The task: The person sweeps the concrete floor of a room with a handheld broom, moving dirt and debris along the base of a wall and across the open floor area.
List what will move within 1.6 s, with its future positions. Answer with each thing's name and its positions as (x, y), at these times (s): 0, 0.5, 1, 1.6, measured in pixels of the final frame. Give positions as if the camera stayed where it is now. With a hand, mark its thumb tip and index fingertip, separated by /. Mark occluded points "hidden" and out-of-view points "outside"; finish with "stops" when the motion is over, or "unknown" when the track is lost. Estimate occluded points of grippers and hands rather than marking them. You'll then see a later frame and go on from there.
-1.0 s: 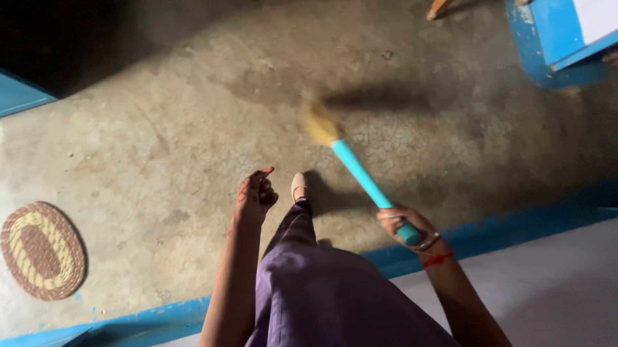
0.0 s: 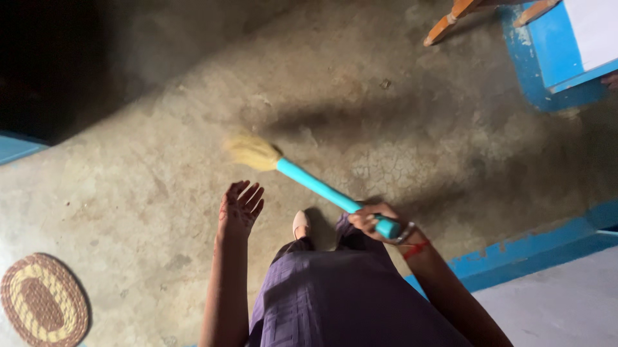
straw broom with turquoise handle: (310, 182) (464, 119) (371, 102) (440, 46)
left hand: (232, 186)/(246, 182) (257, 99)/(285, 95) (272, 71)/(303, 57) (276, 21)/(303, 13)
right hand: (360, 211)/(359, 216) (469, 136)/(466, 139) (389, 121)/(388, 122) (458, 77)/(453, 79)

